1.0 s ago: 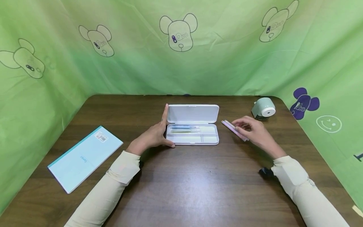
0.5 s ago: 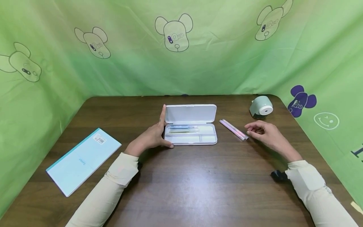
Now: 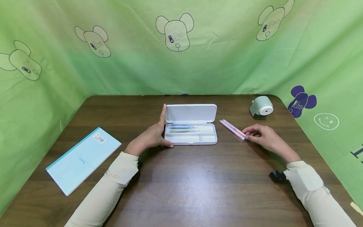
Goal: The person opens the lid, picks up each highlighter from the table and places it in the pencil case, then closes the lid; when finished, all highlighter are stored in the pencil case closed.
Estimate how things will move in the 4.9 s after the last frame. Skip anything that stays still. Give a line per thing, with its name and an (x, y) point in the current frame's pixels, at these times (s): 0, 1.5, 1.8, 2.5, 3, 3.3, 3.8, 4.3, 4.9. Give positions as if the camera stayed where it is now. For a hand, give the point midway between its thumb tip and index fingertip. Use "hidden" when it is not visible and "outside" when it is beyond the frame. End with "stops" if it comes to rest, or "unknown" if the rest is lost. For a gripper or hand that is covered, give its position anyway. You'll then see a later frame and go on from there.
pink highlighter: (235, 129) (225, 124) (218, 124) (185, 126) (183, 131) stops
right hand: (248, 136) (239, 129) (232, 127) (201, 127) (197, 126) (201, 126) (226, 127) (245, 134) (245, 138)

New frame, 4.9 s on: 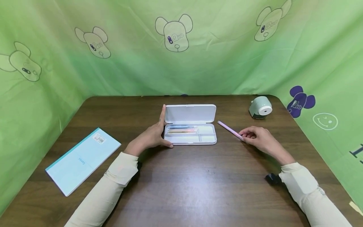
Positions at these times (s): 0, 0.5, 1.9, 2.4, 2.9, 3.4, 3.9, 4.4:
light purple highlighter: (230, 130) (232, 126) (182, 126) (184, 127) (184, 127) (184, 127) (184, 127) hidden
right hand: (244, 138) (248, 132) (200, 125) (215, 123) (222, 112) (221, 111) (218, 115) (217, 125)

